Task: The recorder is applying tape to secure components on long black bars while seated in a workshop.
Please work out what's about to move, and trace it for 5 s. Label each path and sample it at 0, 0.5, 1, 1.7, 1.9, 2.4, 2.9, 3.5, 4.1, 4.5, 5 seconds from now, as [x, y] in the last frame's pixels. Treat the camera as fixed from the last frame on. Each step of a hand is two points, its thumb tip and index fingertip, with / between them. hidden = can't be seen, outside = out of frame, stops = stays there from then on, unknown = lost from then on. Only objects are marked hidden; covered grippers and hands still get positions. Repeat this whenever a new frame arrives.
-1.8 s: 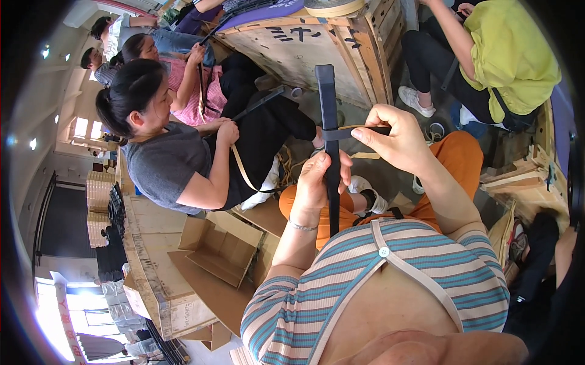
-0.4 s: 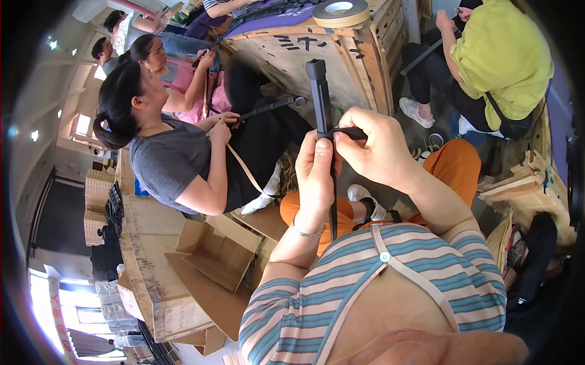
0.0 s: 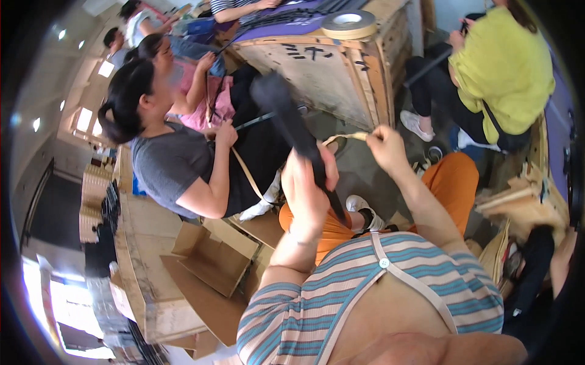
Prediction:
long black bar: [309, 153] [318, 152] [337, 154] [333, 161] [326, 154] [341, 149] [351, 144] stops
black tape strip with tan backing: [349, 136] [354, 157] [297, 178] [351, 169] [350, 176] [357, 163] [362, 152] stops
left hand: [293, 154]/[325, 159] [302, 128]/[326, 151] [329, 142]/[351, 146] [344, 175]/[345, 178] [342, 160]/[337, 161] [344, 167]/[352, 172] [344, 170]/[357, 178] stops
right hand: [367, 136]/[372, 138] [360, 160]/[362, 162] [340, 187]/[338, 193] [359, 173]/[359, 180] [356, 182]/[358, 189] [367, 154]/[368, 160] [362, 138]/[367, 143] unknown

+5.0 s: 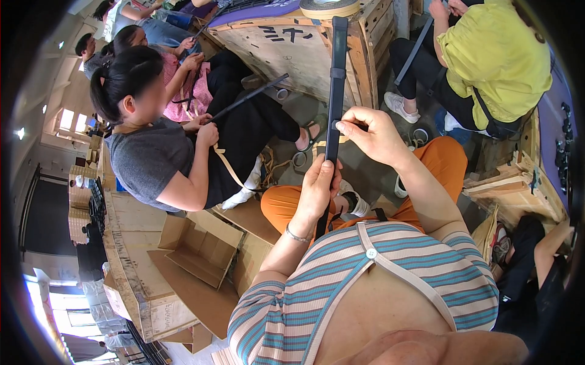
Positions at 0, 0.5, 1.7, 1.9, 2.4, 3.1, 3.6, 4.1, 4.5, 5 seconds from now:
long black bar: [333, 130] [330, 133] [330, 131] [336, 134] [315, 130] [315, 128] [327, 131] [327, 129] [324, 131] [301, 127]
left hand: [327, 158]/[339, 167] [328, 159]/[336, 169] [322, 159]/[336, 158] [328, 162]/[325, 155] [321, 150]/[306, 148] [309, 150]/[324, 154] [317, 144]/[334, 140] [326, 133]/[332, 146] [327, 137]/[326, 138] [290, 126]/[316, 145]
right hand: [339, 126]/[344, 131] [335, 124]/[344, 131] [351, 138]/[361, 142] [354, 143]/[369, 146] [360, 137]/[380, 145] [367, 135]/[385, 142] [368, 134]/[384, 142] [355, 140]/[359, 131] [337, 137]/[342, 136] [352, 141]/[357, 145]

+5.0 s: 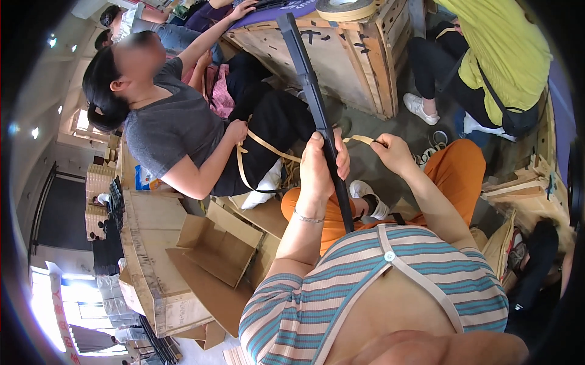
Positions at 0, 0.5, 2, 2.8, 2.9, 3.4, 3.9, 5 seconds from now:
long black bar: [323, 130] [343, 131] [359, 125] [362, 123] [362, 123] [363, 124] [357, 114] [366, 84]
black tape strip with tan backing: [360, 139] [376, 132] [332, 173] [332, 178] [332, 180] [330, 182] [372, 160] [362, 132]
left hand: [312, 128]/[338, 148] [345, 139]/[356, 147] [362, 166]/[370, 155] [364, 166]/[373, 156] [364, 165]/[374, 157] [365, 165]/[373, 158] [359, 154]/[368, 142] [359, 158]/[346, 153]
right hand: [373, 143]/[378, 147] [385, 138]/[386, 141] [370, 156]/[377, 158] [369, 156]/[376, 158] [369, 157]/[376, 159] [368, 158]/[375, 160] [361, 145]/[366, 147] [357, 114]/[361, 115]

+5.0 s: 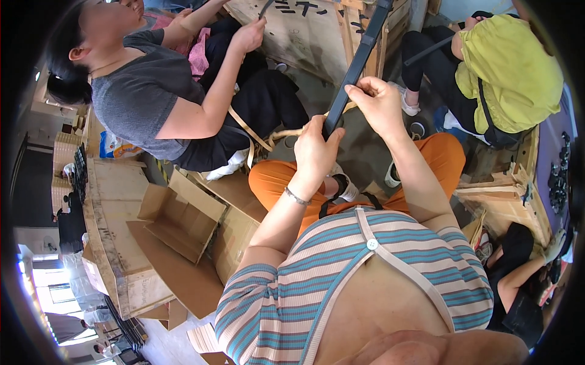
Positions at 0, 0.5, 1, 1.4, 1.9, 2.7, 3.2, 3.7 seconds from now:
long black bar: [360, 60] [364, 55] [349, 45] [355, 50] [331, 54] [339, 60] [354, 66] [351, 66]
black tape strip with tan backing: [349, 107] [356, 125] [359, 125] [363, 124] [371, 131] [346, 115] [360, 116] [361, 115]
left hand: [340, 134]/[327, 127] [327, 131]/[317, 125] [314, 121]/[302, 114] [323, 128]/[336, 123] [331, 129]/[333, 119] [328, 138]/[336, 127] [331, 113]/[341, 105] [338, 114]/[337, 100]
right hand: [348, 87]/[350, 90] [360, 102]/[368, 108] [359, 103]/[365, 109] [370, 102]/[376, 109] [379, 108]/[391, 117] [360, 117]/[359, 107] [347, 120]/[348, 109] [355, 115]/[362, 113]

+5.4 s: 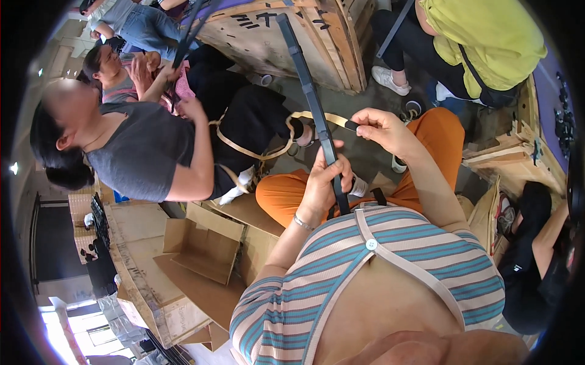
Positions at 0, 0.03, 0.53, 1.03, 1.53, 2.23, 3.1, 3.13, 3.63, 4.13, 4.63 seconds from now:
long black bar: [317, 111] [317, 110] [300, 88] [349, 105] [330, 82] [332, 80] [335, 80] [335, 80] [331, 76] [322, 63] [324, 56]
black tape strip with tan backing: [336, 120] [336, 119] [340, 138] [332, 145] [346, 149] [343, 145] [345, 145] [345, 145] [340, 145] [334, 145] [328, 144]
left hand: [339, 157]/[341, 148] [342, 163]/[345, 152] [330, 126]/[324, 123] [350, 176]/[362, 162] [308, 132]/[338, 119] [308, 131]/[340, 121] [311, 133]/[342, 124] [311, 133]/[341, 124] [312, 135]/[339, 126] [337, 137]/[325, 137] [312, 136]/[297, 133]
right hand: [356, 128]/[353, 124] [357, 129]/[353, 124] [348, 146]/[351, 144] [367, 122]/[371, 124] [343, 137]/[348, 141] [335, 133]/[341, 136] [336, 133]/[344, 136] [336, 133]/[344, 136] [335, 132]/[345, 135] [326, 129]/[319, 117] [329, 126]/[334, 123]

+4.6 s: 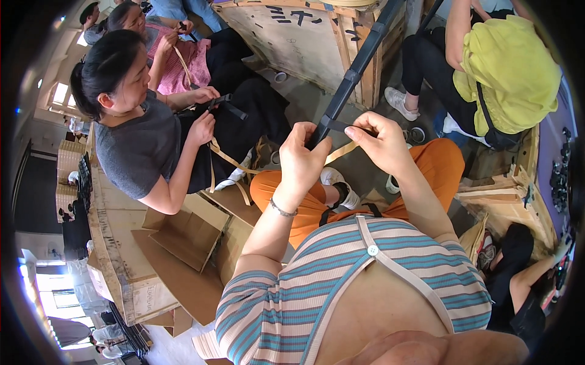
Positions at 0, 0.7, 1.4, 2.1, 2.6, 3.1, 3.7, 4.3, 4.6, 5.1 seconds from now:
long black bar: [358, 66] [345, 60] [348, 66] [339, 65] [346, 70] [328, 62] [316, 62] [296, 62] [273, 66] [253, 56]
black tape strip with tan backing: [344, 149] [346, 136] [367, 130] [346, 141] [339, 134] [341, 142] [337, 139] [361, 159] [357, 146] [354, 157]
left hand: [327, 138]/[314, 132] [322, 134]/[333, 135] [330, 132]/[342, 144] [305, 134]/[327, 155] [311, 119]/[332, 138] [316, 120]/[324, 130] [316, 120]/[321, 133] [301, 139]/[313, 154] [268, 110]/[304, 132] [277, 107]/[294, 125]
right hand: [348, 131]/[353, 130] [356, 131]/[369, 136] [358, 132]/[378, 133] [359, 114]/[351, 104] [340, 114]/[327, 101] [342, 123]/[347, 123] [333, 125]/[346, 128] [377, 113]/[382, 119] [368, 126]/[376, 135] [368, 132]/[376, 138]

